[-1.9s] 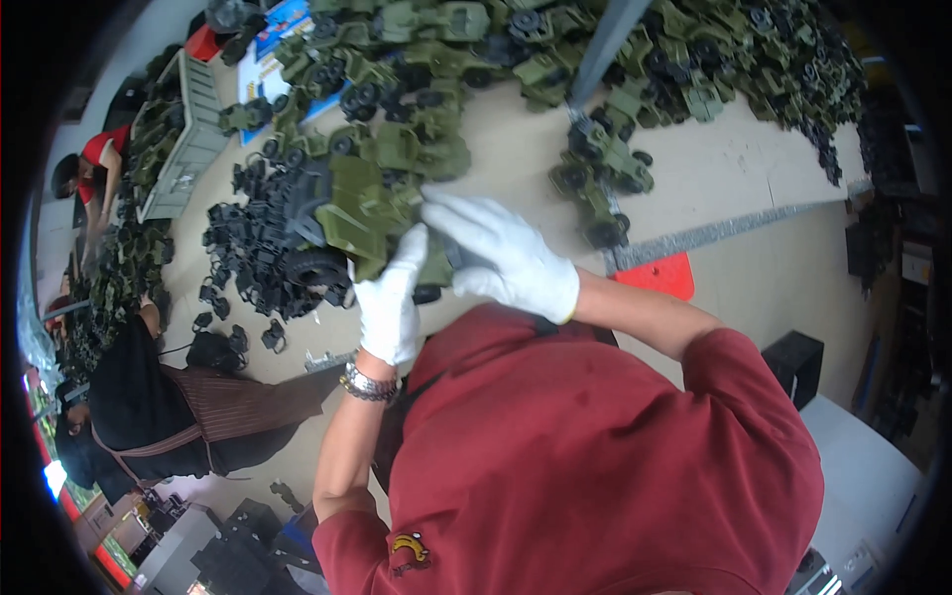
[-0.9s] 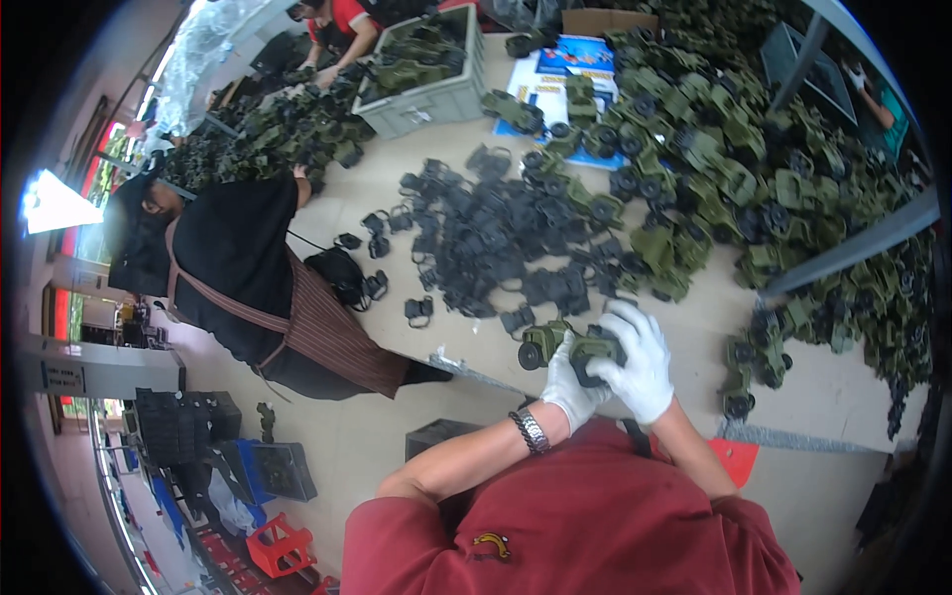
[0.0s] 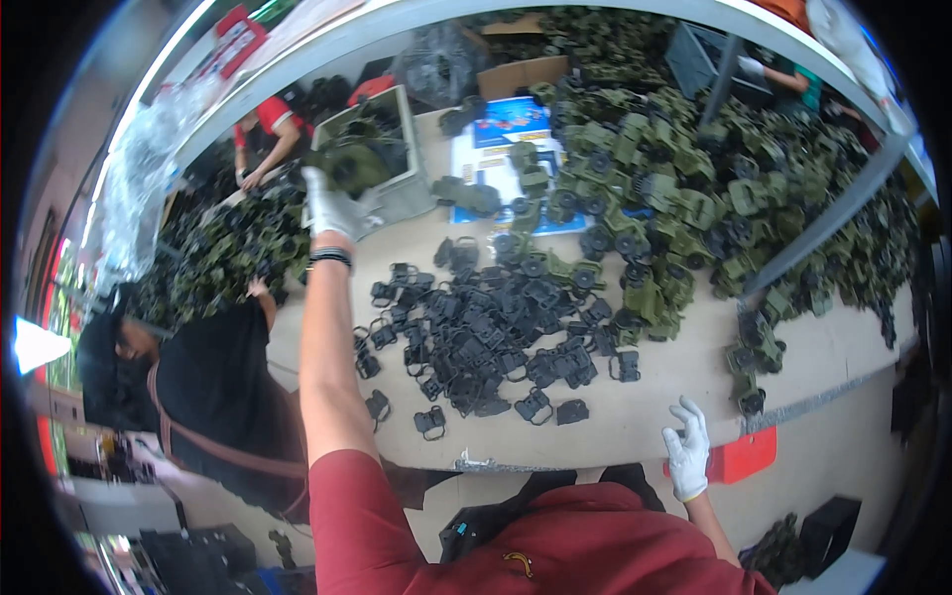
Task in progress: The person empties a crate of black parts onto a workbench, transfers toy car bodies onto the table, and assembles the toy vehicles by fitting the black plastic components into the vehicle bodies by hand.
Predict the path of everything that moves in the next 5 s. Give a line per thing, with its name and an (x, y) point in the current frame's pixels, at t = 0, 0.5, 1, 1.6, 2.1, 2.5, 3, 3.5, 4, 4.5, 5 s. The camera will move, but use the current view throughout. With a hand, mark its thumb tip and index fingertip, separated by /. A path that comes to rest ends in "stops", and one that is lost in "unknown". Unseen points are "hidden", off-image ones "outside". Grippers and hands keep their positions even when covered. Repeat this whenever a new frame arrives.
green toy jeep: hidden hidden hidden hidden hidden hidden hidden (819, 202) (801, 215) (799, 251) hidden
left hand: (309, 167)/(342, 160) (366, 200)/(383, 202) (648, 187)/(640, 155) (798, 156)/(779, 152) (769, 136)/(748, 139) (677, 140)/(665, 136) (556, 180)/(551, 173) (629, 124)/(629, 114) (789, 158)/(782, 126) (753, 191)/(751, 188) (661, 168)/(658, 156)
right hand: (669, 429)/(676, 409) (672, 420)/(678, 406) (834, 284)/(842, 287) (820, 236)/(809, 232) (816, 178)/(799, 171) (787, 154)/(760, 138) (692, 192)/(662, 163) (836, 176)/(834, 177) (809, 205)/(798, 203) (801, 223)/(810, 207) (782, 194)/(774, 168)

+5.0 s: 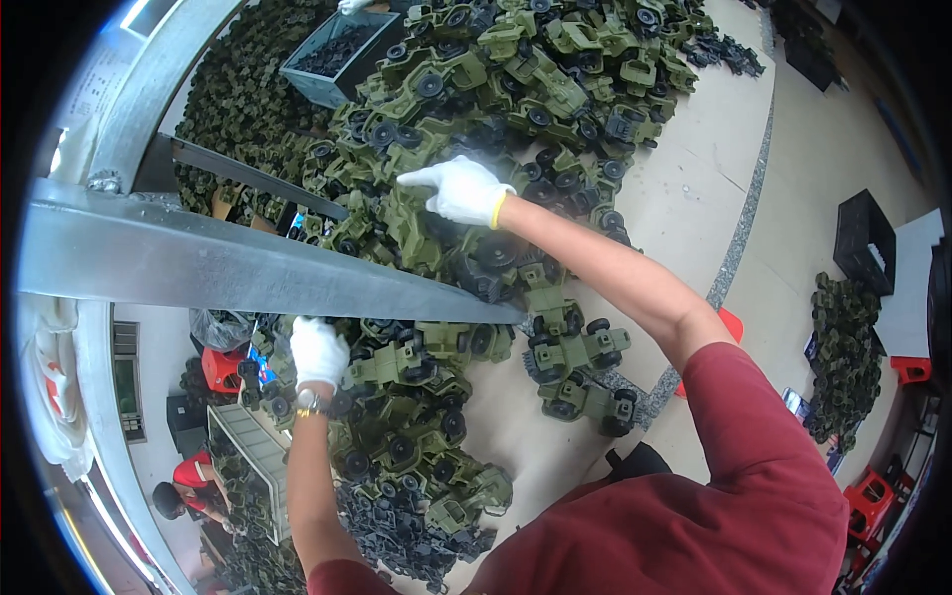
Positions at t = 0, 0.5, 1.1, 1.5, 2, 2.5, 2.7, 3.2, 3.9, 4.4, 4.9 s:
left hand: (340, 336)/(328, 330) (367, 251)/(348, 242) (378, 138)/(338, 149) (335, 178)/(337, 172) (239, 334)/(236, 317) (241, 396)/(229, 417) (396, 350)/(346, 302) (377, 356)/(384, 350) (319, 315)/(292, 309) (328, 333)/(320, 351) (311, 390)/(305, 395)
right hand: (439, 203)/(404, 183) (488, 131)/(464, 119) (474, 157)/(477, 152) (442, 214)/(432, 192) (304, 309)/(301, 324) (369, 187)/(374, 176) (442, 160)/(454, 118) (446, 177)/(449, 165) (459, 203)/(440, 182) (417, 204)/(402, 192) (344, 306)/(332, 289)

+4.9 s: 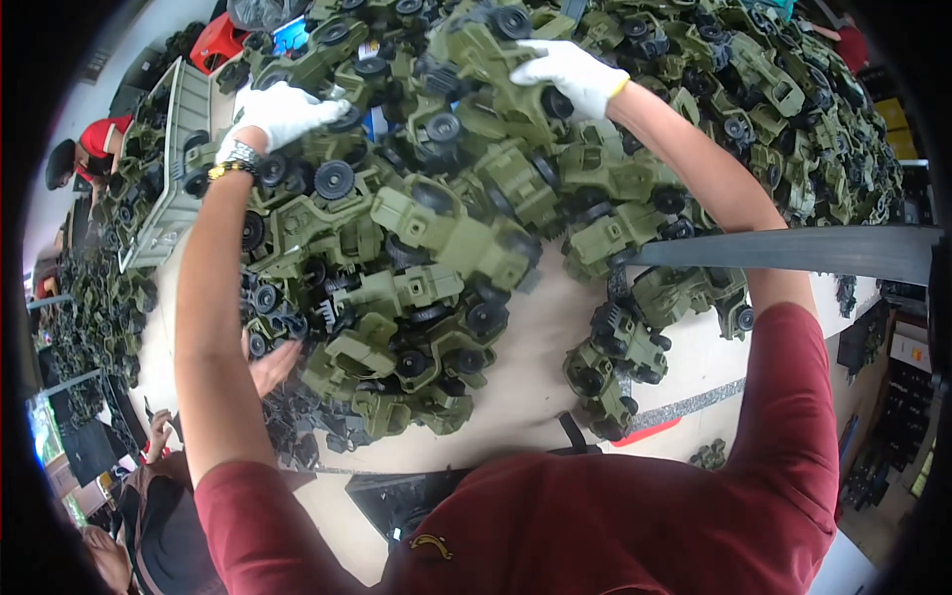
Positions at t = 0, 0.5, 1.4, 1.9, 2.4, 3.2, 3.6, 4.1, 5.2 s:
green toy jeep: (412, 408) (412, 408) (412, 408) (412, 409) (438, 507) (352, 534) (329, 558) (301, 567) (357, 498)
black plastic seat part: hidden hidden hidden hidden hidden (428, 404) (397, 537) (367, 542) (396, 456)
left hand: (346, 111)/(319, 113) (244, 147)/(248, 133) (427, 415)/(424, 395) (426, 385)/(413, 372) (393, 482)/(426, 462) (333, 522)/(342, 493) (350, 535)/(333, 511) (334, 531)/(313, 509) (344, 469)/(375, 453)
right hand: (517, 75)/(505, 47) (709, 76)/(672, 54) (590, 418)/(649, 395) (531, 423)/(549, 391) (485, 500)/(459, 461) (440, 421)/(428, 396) (410, 548)/(367, 535) (385, 550)/(335, 534) (414, 512)/(405, 465)

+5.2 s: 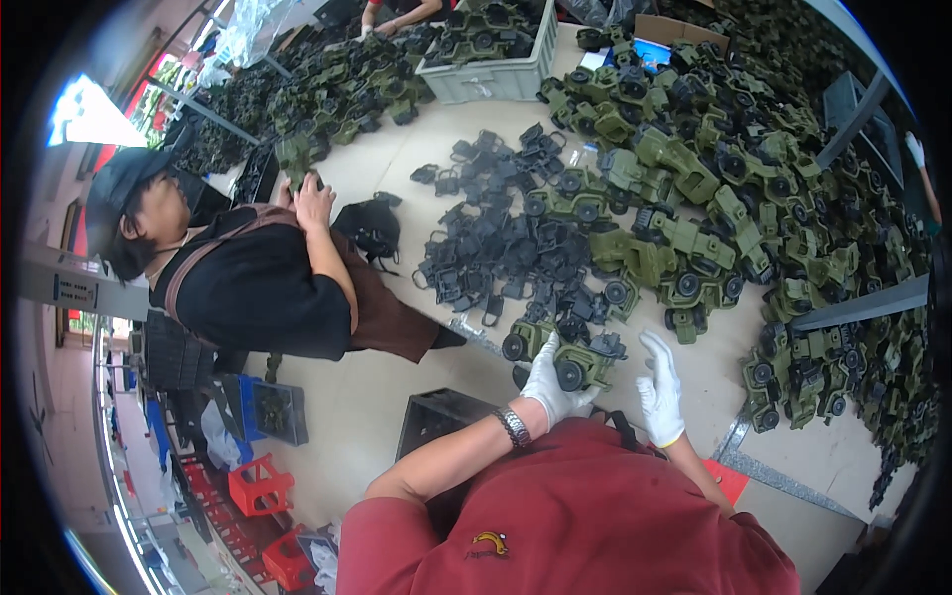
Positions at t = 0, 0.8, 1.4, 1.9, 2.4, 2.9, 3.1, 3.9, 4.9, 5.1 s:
green toy jeep: (632, 260) (632, 260) (632, 260) (650, 235) (543, 317) (491, 328) (492, 328) (531, 339) (587, 327) (593, 329)
left hand: (553, 331)/(580, 341) (422, 36)/(447, 46) (511, 326)/(513, 320) (584, 351)/(587, 342) (539, 304)/(557, 299) (489, 313)/(503, 311) (491, 315)/(504, 312) (541, 322)/(548, 320) (606, 337)/(604, 320) (613, 343)/(608, 320)
right hand: (634, 377)/(645, 339) (641, 390)/(649, 375) (646, 289)/(657, 253) (678, 245)/(696, 224) (613, 331)/(607, 319) (582, 322)/(584, 307) (594, 316)/(595, 303) (645, 370)/(655, 345) (618, 410)/(635, 352) (626, 414)/(642, 355)

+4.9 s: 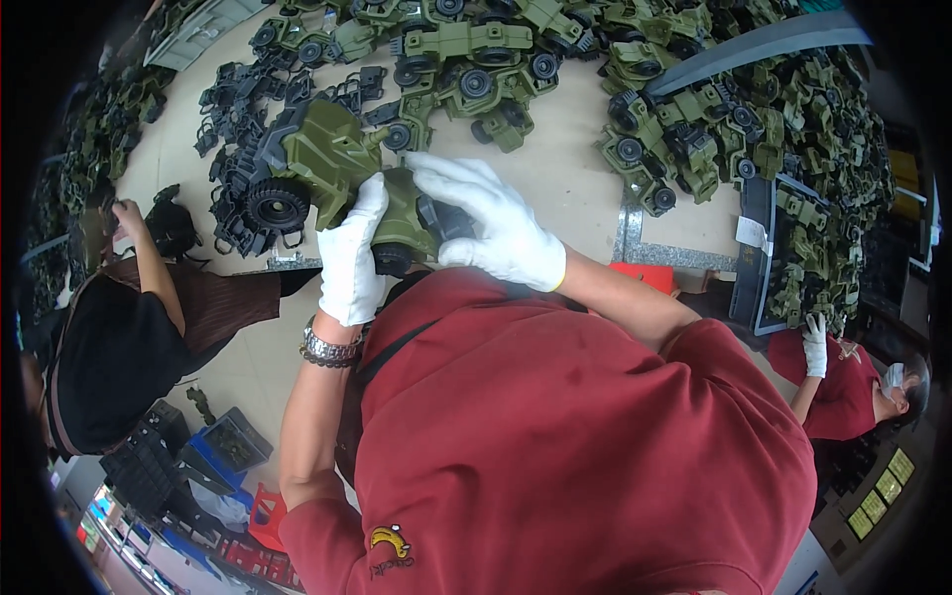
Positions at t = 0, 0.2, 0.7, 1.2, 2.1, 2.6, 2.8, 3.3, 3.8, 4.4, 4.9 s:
green toy jeep: (350, 186) (355, 185) (412, 216) (477, 215) (459, 221) stops
black plastic seat part: (451, 220) (456, 220) hidden hidden (498, 245) stops
green toy jeep: (491, 83) (491, 83) (491, 83) (491, 83) (489, 59) (415, 231) (373, 278) (260, 324) (294, 302) (301, 229) (279, 238)
black plastic seat part: hidden hidden hidden hidden hidden hidden hidden hidden (371, 160) (455, 323) (422, 246)
left hand: (372, 185)/(372, 167) (386, 187)/(374, 164) (397, 173)/(433, 169) (456, 190)/(499, 188) (436, 224)/(437, 221) (325, 177)/(404, 194) (322, 262)/(384, 238) (245, 336)/(257, 276) (279, 304)/(292, 271) (275, 227)/(309, 199) (258, 233)/(291, 199)
right hand: (441, 262)/(416, 183) (451, 262)/(425, 181) (462, 294)/(468, 172) (504, 209)/(515, 184) (536, 92)/(543, 57) (466, 203)/(429, 167) (359, 214)/(320, 189) (378, 190)/(368, 183) (380, 135)/(366, 126) (443, 323)/(419, 300) (426, 290)/(378, 210)

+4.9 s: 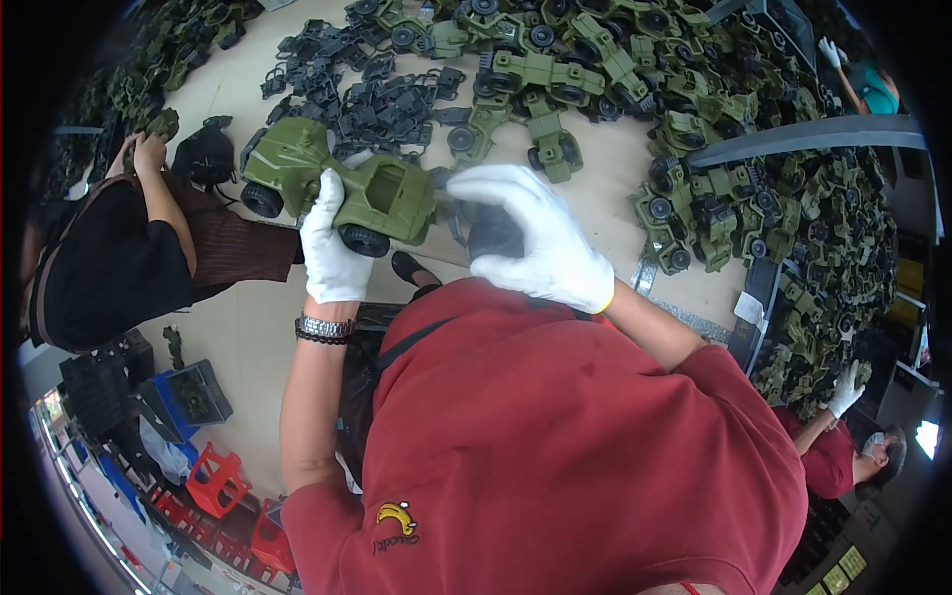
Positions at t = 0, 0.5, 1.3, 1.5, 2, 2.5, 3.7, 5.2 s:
green toy jeep: (339, 189) (353, 181) (465, 206) (509, 209) (590, 223) (590, 235) stops
black plastic seat part: (488, 231) (466, 213) hidden hidden hidden hidden hidden (635, 269)
green toy jeep: (549, 141) (549, 141) (549, 141) (549, 141) (549, 141) (549, 141) (285, 235) (409, 177)
left hand: (328, 174)/(363, 157) (371, 181)/(373, 156) (447, 175)/(477, 179) (500, 178)/(537, 180) (604, 227)/(596, 234) (449, 243)/(435, 243) (267, 212)/(290, 197) (443, 174)/(442, 153)
right hand: (479, 271)/(459, 187) (461, 246)/(440, 173) (477, 262)/(518, 177) (543, 216)/(571, 173) (599, 284)/(616, 232) (570, 218)/(599, 184) (448, 187)/(439, 179) (512, 242)/(522, 182)

